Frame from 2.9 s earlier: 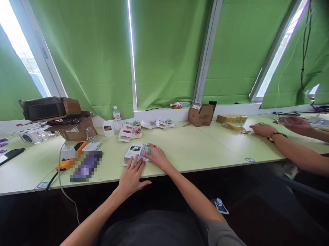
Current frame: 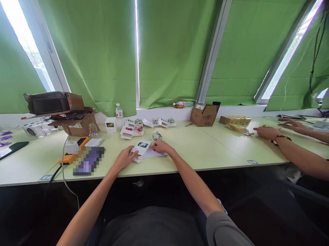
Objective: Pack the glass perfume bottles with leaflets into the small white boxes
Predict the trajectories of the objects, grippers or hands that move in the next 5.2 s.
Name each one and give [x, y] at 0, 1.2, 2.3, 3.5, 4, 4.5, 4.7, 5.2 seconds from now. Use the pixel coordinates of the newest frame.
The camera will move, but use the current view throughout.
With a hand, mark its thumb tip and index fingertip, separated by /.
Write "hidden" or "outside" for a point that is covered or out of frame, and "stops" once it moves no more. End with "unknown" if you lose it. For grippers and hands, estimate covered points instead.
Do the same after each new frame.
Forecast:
small white box with green picture: [140, 150] [143, 143] [143, 146] [142, 144] [142, 145] [137, 145] [139, 146] [140, 148]
left hand: [137, 151]/[136, 147] [137, 145]/[136, 143] [138, 149]/[141, 146] [137, 148]/[138, 145] [144, 149]/[142, 143] [130, 142]/[145, 145] [134, 143]/[147, 147] [138, 146]/[141, 146]
right hand: [150, 147]/[155, 152] [148, 142]/[148, 145] [148, 146]/[149, 149] [148, 144]/[148, 148] [146, 147]/[146, 150] [146, 146]/[142, 147] [146, 147]/[142, 146] [145, 144]/[144, 145]

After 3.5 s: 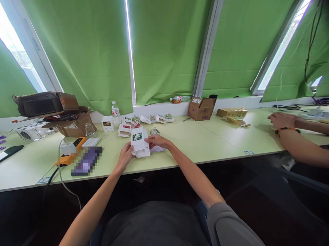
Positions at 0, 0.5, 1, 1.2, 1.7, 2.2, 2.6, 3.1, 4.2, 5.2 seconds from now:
small white box with green picture: [139, 141] [139, 142] [134, 143] [136, 144] [137, 145] [129, 139] [131, 141] [132, 140] [135, 136] [139, 136]
left hand: [135, 146]/[135, 142] [141, 146]/[139, 140] [127, 139]/[142, 141] [130, 141]/[144, 143] [135, 143]/[139, 143] [128, 141]/[130, 139] [128, 141]/[131, 140] [132, 142]/[133, 143] [135, 145]/[132, 139] [138, 146]/[136, 138]
right hand: [145, 140]/[145, 145] [143, 144]/[144, 147] [143, 143]/[140, 144] [143, 144]/[139, 143] [142, 140]/[142, 142] [141, 152]/[142, 154] [141, 155]/[142, 154] [142, 150]/[142, 150] [142, 142]/[141, 139] [141, 143]/[140, 136]

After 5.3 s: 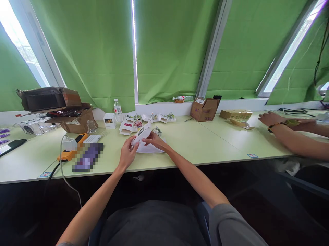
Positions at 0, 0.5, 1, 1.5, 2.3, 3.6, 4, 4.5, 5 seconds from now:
right hand: [143, 141]/[142, 134] [145, 138]/[141, 138] [144, 136]/[144, 141] [147, 134]/[146, 139] [146, 135]/[145, 140] [147, 135]/[147, 128] [147, 137]/[143, 133] [146, 143]/[142, 136] [147, 147]/[141, 134]

